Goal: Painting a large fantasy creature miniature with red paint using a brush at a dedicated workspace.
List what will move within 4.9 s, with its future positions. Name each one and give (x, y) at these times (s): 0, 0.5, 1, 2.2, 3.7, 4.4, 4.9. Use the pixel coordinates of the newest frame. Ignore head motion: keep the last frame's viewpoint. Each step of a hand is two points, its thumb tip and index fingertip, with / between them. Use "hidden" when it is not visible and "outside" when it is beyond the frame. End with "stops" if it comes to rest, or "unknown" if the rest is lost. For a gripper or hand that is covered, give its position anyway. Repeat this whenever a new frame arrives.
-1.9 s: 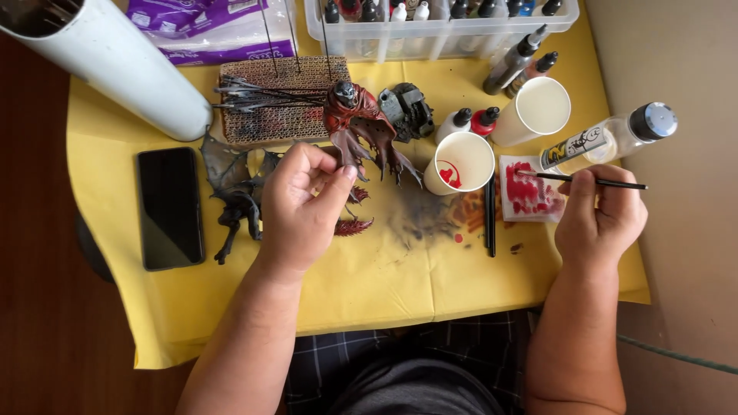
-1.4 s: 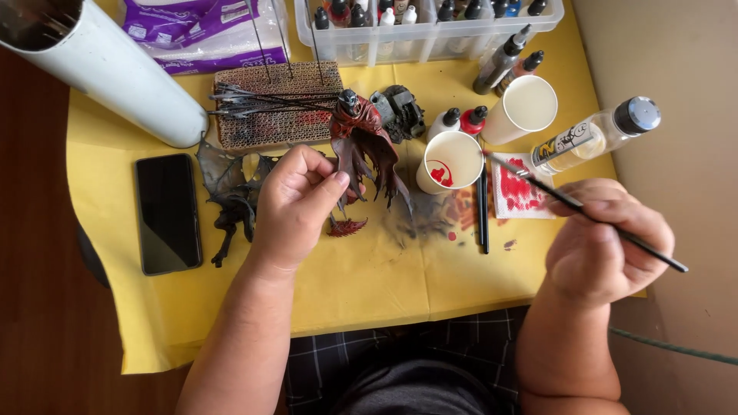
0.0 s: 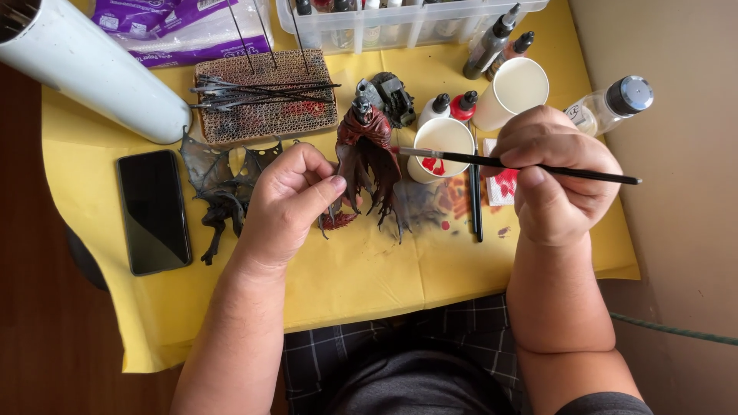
black-handled paintbrush: (517, 165) (516, 187) (502, 198) (517, 202) (495, 218) (435, 198) (441, 211)
left hand: (341, 182)/(329, 188) (338, 180)/(325, 186) (336, 180)/(330, 179) (342, 182)/(332, 182) (320, 166)/(318, 160) (323, 158)/(319, 166) (325, 159)/(318, 167)
right hand: (525, 167)/(508, 162) (516, 179)/(501, 185) (507, 208)/(496, 197) (529, 206)/(512, 202) (511, 227)/(506, 218) (435, 207)/(434, 199) (446, 221)/(440, 208)

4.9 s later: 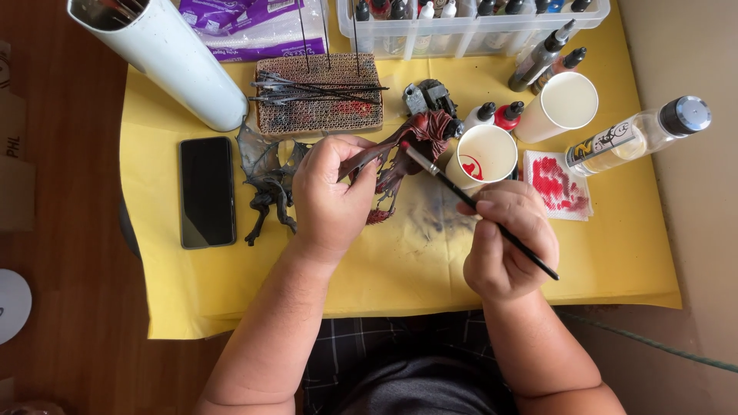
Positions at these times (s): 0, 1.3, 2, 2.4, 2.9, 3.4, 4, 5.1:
red cloaked creature miniature: (409, 145) (405, 137) (402, 138) (402, 138) (401, 137) (404, 143) (394, 142) (429, 200)
black-handled paintbrush: (480, 211) (475, 216) (488, 214) (485, 218) (483, 214) (527, 224) (601, 200) (470, 148)
left hand: (369, 155)/(363, 161) (356, 151)/(356, 169) (359, 156)/(340, 148) (361, 154)/(342, 145) (360, 151)/(344, 142) (359, 152)/(348, 145) (365, 159)/(339, 140) (417, 221)/(425, 194)
right hand: (485, 221)/(479, 209) (486, 223)/(473, 214) (488, 219)/(478, 209) (487, 226)/(476, 211) (483, 217)/(476, 207) (547, 237)/(532, 221) (597, 215)/(596, 210) (451, 235)/(461, 134)

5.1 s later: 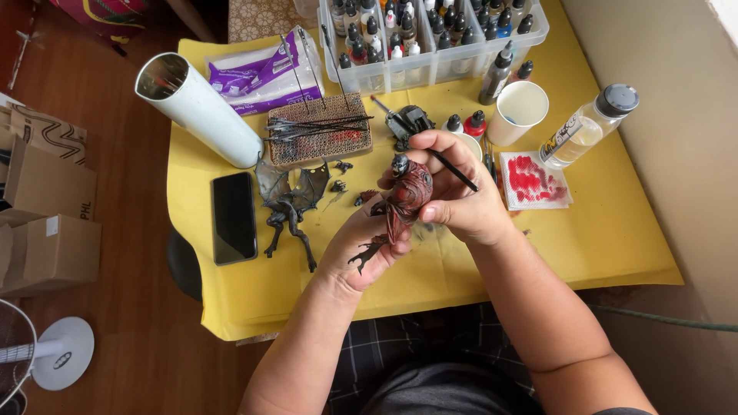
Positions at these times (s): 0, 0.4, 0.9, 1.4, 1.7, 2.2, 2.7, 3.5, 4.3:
red cloaked creature miniature: (406, 196) (411, 172) (395, 173) (381, 162) (377, 165) stops
black-handled paintbrush: (427, 146) (448, 125) (453, 141) (499, 192) (481, 196) (467, 207) (456, 207) (475, 199) (468, 199)
left hand: (402, 217)/(408, 195) (370, 245)/(351, 188) (388, 212)/(376, 210) (378, 202)/(370, 200) (376, 205)/(368, 205) stops
right hand: (422, 218)/(420, 138) (420, 194)/(438, 121) (404, 194)/(435, 121) (508, 213)/(513, 194) (488, 207)/(483, 196) (471, 216)/(468, 207) (459, 213)/(455, 211) (478, 206)/(468, 197) (472, 207)/(463, 198)

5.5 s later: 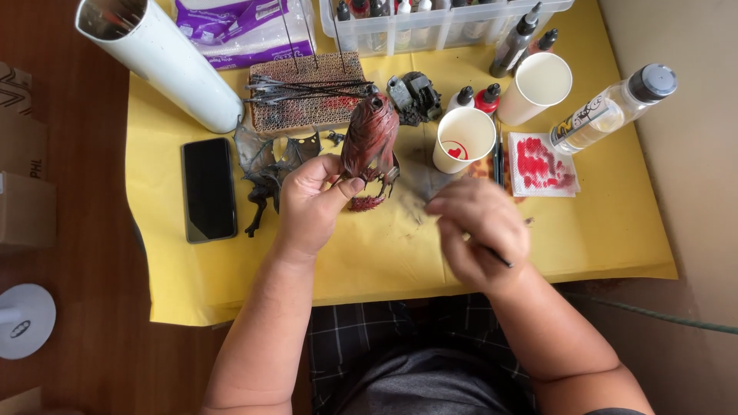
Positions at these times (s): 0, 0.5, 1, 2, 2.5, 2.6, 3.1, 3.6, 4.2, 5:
red cloaked creature miniature: (371, 136) (370, 135) (367, 135) (371, 138) (370, 142) (368, 143) (365, 144) (359, 142) (359, 137) (356, 133)
black-handled paintbrush: (452, 219) (451, 222) (443, 222) (468, 195) (498, 184) (476, 187) (492, 177) (467, 209) (470, 218) (445, 216)
left hand: (367, 178)/(359, 179) (365, 179)/(356, 182) (361, 179)/(352, 180) (364, 180)/(357, 174) (359, 184)/(353, 175) (358, 186)/(352, 175) (352, 184)/(348, 172) (351, 183)/(347, 172) (350, 177)/(343, 169) (351, 170)/(343, 167)
right hand: (443, 216)/(429, 208) (440, 216)/(428, 209) (432, 217)/(419, 214) (469, 201)/(456, 194) (504, 189)/(490, 179) (487, 193)/(473, 185) (500, 181)/(487, 172) (470, 212)/(458, 207) (466, 225)/(451, 215) (445, 220)/(431, 216)

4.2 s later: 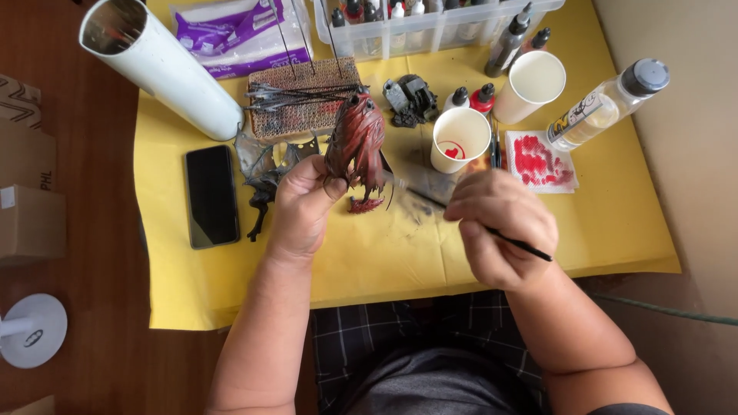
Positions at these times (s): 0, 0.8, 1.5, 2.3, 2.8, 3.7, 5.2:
red cloaked creature miniature: (356, 139) (353, 136) (361, 146) (355, 150) (355, 154) (353, 157) (358, 145)
black-handled paintbrush: (465, 216) (440, 215) (484, 210) (467, 207) (471, 194) (478, 194) (460, 230)
left hand: (349, 179)/(341, 172) (349, 173)/(341, 170) (346, 181)/(344, 173) (336, 183)/(340, 174) (337, 182)/(341, 175) (333, 187)/(337, 179) (342, 182)/(341, 174)
right hand: (461, 223)/(446, 213) (441, 218)/(426, 214) (498, 223)/(476, 209) (451, 208)/(438, 196) (460, 194)/(443, 186) (469, 200)/(452, 189) (443, 228)/(430, 225)

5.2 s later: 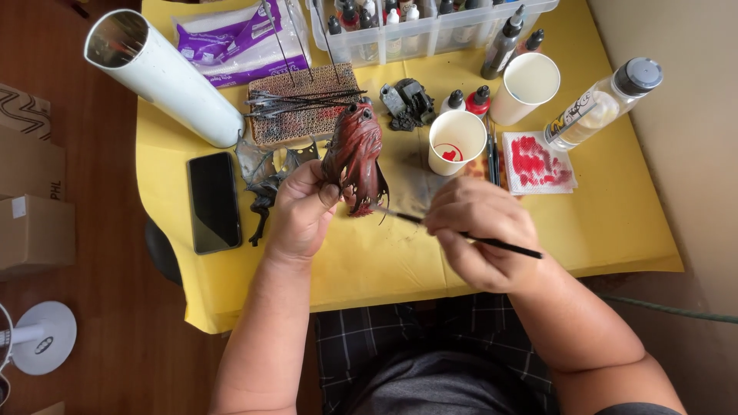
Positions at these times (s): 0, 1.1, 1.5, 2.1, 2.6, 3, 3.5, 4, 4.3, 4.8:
red cloaked creature miniature: (355, 150) (361, 147) (359, 149) (351, 147) (357, 145) (369, 143) stops
black-handled paintbrush: (454, 232) (453, 210) (461, 212) (460, 225) (481, 205) (469, 219) (432, 224) (441, 220) (456, 205) (436, 219)
left hand: (341, 186)/(339, 179) (347, 184)/(344, 178) (347, 186)/(342, 179) (337, 182)/(335, 174) (351, 183)/(344, 180) (362, 186)/(356, 188) (369, 191)/(364, 194) stops
right hand: (437, 229)/(425, 227) (440, 202)/(431, 204) (447, 202)/(438, 204) (445, 217)/(430, 221) (473, 200)/(452, 196) (454, 215)/(449, 207) (415, 212)/(405, 214) (419, 212)/(409, 207) (440, 199)/(428, 194) (420, 212)/(408, 206)

